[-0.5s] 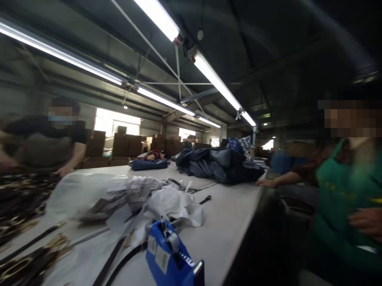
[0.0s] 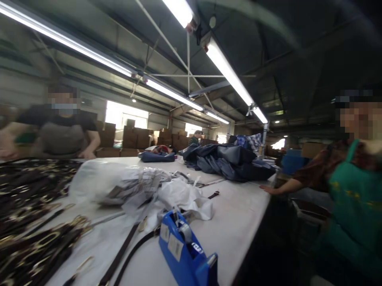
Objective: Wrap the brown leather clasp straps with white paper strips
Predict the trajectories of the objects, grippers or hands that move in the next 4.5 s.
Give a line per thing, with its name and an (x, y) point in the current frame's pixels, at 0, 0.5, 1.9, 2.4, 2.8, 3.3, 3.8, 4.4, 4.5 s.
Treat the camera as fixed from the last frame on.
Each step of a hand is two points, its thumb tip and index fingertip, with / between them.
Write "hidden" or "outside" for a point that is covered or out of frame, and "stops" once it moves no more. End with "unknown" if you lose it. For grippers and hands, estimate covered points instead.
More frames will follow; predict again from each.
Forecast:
pile of brown leather straps with gold clasps: (39, 250) hidden hidden hidden outside stops

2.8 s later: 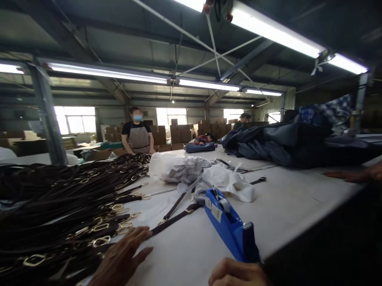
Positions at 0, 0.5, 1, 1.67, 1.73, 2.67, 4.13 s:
white paper strip: hidden hidden hidden hidden hidden (197, 187) (145, 186)
left hand: (145, 247)/(148, 231) (169, 231)/(171, 220) (170, 232)/(174, 224) (171, 232)/(176, 227) (171, 232)/(176, 227) (168, 229)/(174, 226) unknown

